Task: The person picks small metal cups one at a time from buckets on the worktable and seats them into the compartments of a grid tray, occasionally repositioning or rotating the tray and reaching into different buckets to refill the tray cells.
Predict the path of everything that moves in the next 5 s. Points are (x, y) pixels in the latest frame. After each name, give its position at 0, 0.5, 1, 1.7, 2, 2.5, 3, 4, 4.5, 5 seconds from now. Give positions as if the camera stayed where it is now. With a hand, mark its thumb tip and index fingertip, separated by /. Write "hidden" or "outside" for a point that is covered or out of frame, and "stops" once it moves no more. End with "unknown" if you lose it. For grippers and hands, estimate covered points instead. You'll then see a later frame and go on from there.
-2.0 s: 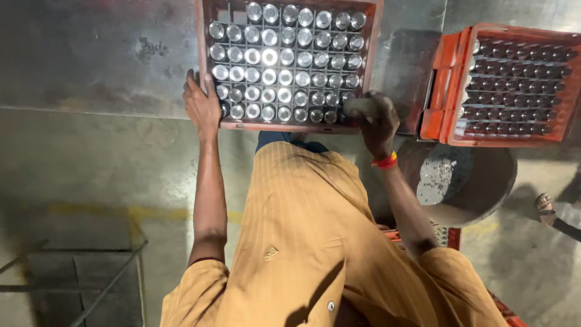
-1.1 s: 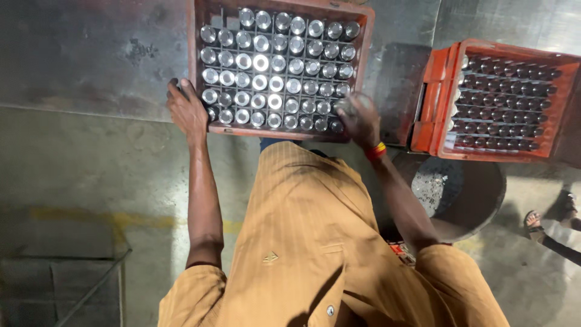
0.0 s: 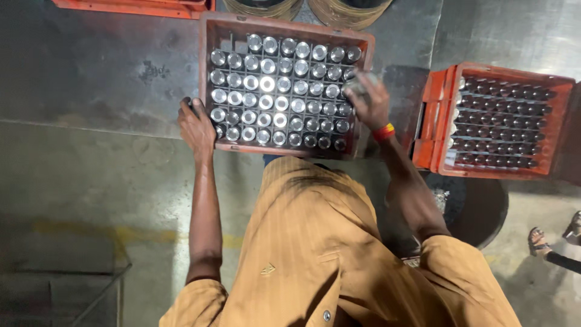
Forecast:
reddish-brown grid tray of metal cups: (284, 87) (285, 89) (284, 90) (287, 90) (290, 88) (293, 85) (294, 81) (294, 79) (294, 74) (297, 72)
pale grey-green oblong block: (360, 85) (360, 70) (371, 47) (355, 41) (348, 35) (358, 60) (337, 76) (352, 98) (348, 113) (343, 128)
bunch of small dark pieces: (189, 104) (189, 104) (189, 104) (194, 105) (198, 103) (198, 99) (198, 98) (198, 94) (197, 90) (200, 87)
left hand: (196, 99)/(187, 99) (197, 100)/(188, 100) (197, 101)/(187, 100) (202, 102)/(194, 101) (206, 101)/(198, 100) (206, 96)/(198, 96) (206, 95)/(199, 96) (205, 89)/(199, 92) (204, 84)/(197, 86) (206, 81)/(199, 82)
right hand: (351, 87)/(361, 70) (360, 66)/(370, 49) (369, 48)/(385, 29) (345, 44)/(358, 22) (336, 40)/(347, 17) (351, 60)/(362, 38) (333, 77)/(344, 57) (344, 105)/(355, 95) (337, 119)/(346, 106) (337, 133)/(342, 122)

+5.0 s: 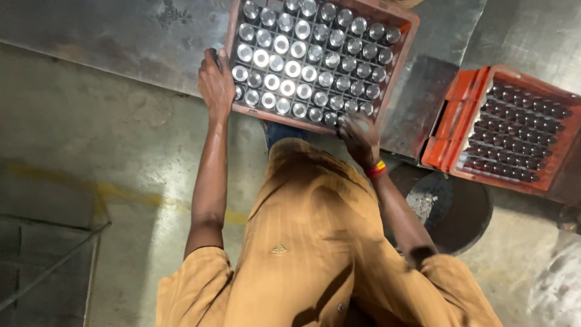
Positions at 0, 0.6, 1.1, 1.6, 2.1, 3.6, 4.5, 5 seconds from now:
reddish-brown grid tray of metal cups: (315, 60) (318, 62) (325, 66) (335, 72) (340, 76) (333, 75) stops
pale grey-green oblong block: (352, 124) (326, 114) (343, 97) (330, 119) (339, 89) (369, 52) (373, 19) (377, 33)
left hand: (221, 51)/(212, 51) (223, 52)/(216, 53) (238, 61)/(229, 61) (251, 72)/(242, 69) (256, 78)/(245, 72) (251, 78)/(241, 73) stops
right hand: (345, 128)/(353, 117) (321, 124)/(329, 110) (333, 101)/(347, 88) (320, 125)/(325, 117) (332, 95)/(341, 83) (362, 51)/(377, 32) (367, 19)/outside (372, 31)/(391, 9)

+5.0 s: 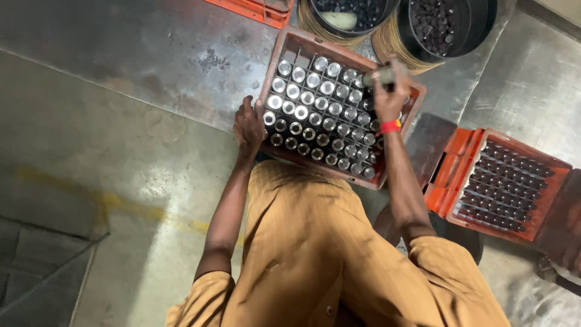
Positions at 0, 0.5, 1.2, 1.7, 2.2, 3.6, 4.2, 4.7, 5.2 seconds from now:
reddish-brown grid tray of metal cups: (336, 109) (340, 111) (354, 115) (360, 117) (362, 116) (367, 117) stops
pale grey-green oblong block: (380, 76) (349, 69) (354, 68) (346, 86) (348, 102) (350, 134) (353, 125) (339, 147) (330, 153)
left hand: (259, 102)/(251, 97) (264, 105)/(255, 101) (283, 111)/(275, 110) (287, 113)/(278, 111) (290, 112)/(281, 111) (296, 113)/(284, 107) (296, 112)/(287, 107) (299, 112)/(290, 108) (291, 106)/(287, 104)
right hand: (376, 74)/(394, 57) (347, 71)/(360, 55) (345, 70)/(357, 53) (340, 87)/(348, 70) (344, 99)/(357, 85) (340, 138)/(353, 129) (341, 129)/(356, 123) (325, 153)/(332, 145) (327, 156)/(332, 148)

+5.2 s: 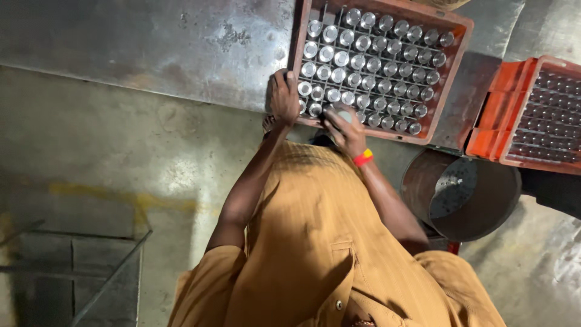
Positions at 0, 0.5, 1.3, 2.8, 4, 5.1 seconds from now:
reddish-brown grid tray of metal cups: (377, 66) (379, 65) (385, 66) (384, 69) (379, 71) (360, 72)
pale grey-green oblong block: (340, 115) (342, 108) (333, 84) (356, 45) (348, 28) (379, 97)
left hand: (291, 72)/(286, 70) (279, 67)/(279, 67) (291, 68)/(289, 67) (293, 70)/(286, 66) (292, 73)/(291, 73) (269, 78)/(266, 72)
right hand: (337, 118)/(341, 110) (335, 119)/(346, 106) (327, 93)/(336, 80) (348, 52)/(365, 32) (346, 32)/(360, 10) (367, 100)/(378, 82)

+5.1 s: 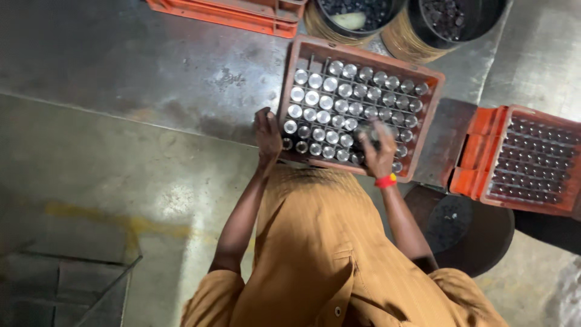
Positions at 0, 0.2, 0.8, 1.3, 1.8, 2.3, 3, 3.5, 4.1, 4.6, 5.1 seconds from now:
reddish-brown grid tray of metal cups: (356, 109) (349, 111) (341, 101) (325, 106) (311, 107) (309, 125) (279, 136) (284, 179) (399, 160) (466, 176) (467, 180)
pale grey-green oblong block: (371, 133) (364, 152) (345, 57) (360, 137) outside (328, 34) stops
bunch of small dark pieces: hidden hidden hidden hidden (230, 85) (233, 104) hidden hidden hidden hidden hidden
left hand: (271, 111)/(269, 106) (268, 113)/(261, 106) (281, 77)/(257, 72) (267, 79)/(255, 92) (244, 71)/(230, 78) (245, 93)/(235, 100) (222, 105)/(223, 103) (228, 154)/(226, 150) (352, 139)/(337, 127) (418, 170)/(406, 154) (413, 186)/(396, 155)
right hand: (362, 135)/(373, 118) (356, 156)/(367, 142) (333, 55)/(348, 32) (356, 138)/(363, 128) outside (399, 64)/(399, 54) (336, 139)/(339, 146) (343, 183)/(347, 187) (471, 152)/(473, 167) (531, 209)/(528, 206) (522, 129)/(545, 106)

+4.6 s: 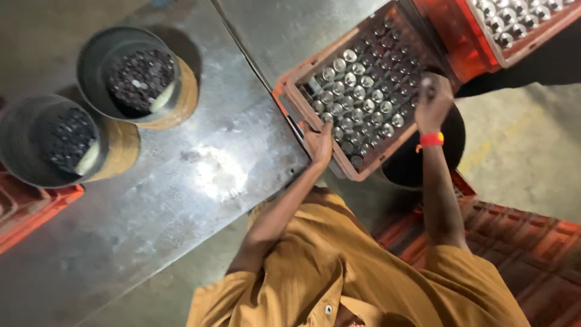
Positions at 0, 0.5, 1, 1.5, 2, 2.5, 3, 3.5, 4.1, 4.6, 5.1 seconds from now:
reddish-brown grid tray of metal cups: (365, 91) (367, 94) (372, 86) (368, 72) (370, 75) (370, 70) (371, 81) (362, 100) (367, 96) (364, 95) (346, 99)
bunch of small dark pieces: hidden hidden hidden hidden hidden hidden hidden hidden hidden (302, 136) (194, 234)
left hand: (331, 119)/(314, 114) (341, 134)/(307, 123) (332, 124)/(298, 110) (341, 113)/(305, 102) (334, 115)/(301, 103) (336, 108)/(300, 97) (342, 121)/(308, 111) (323, 138)/(291, 120) (326, 125)/(305, 115) (316, 124)/(310, 120) (177, 233)/(179, 227)
right hand: (430, 72)/(428, 70) (362, 20)/outside outside (347, 74)/(346, 69) (377, 105)/(375, 100) (523, 20)/(507, 14) (406, 96)/(404, 106) (409, 110)/(407, 129) (405, 102)/(423, 112) (409, 100)/(400, 119) (255, 171)/(254, 159)

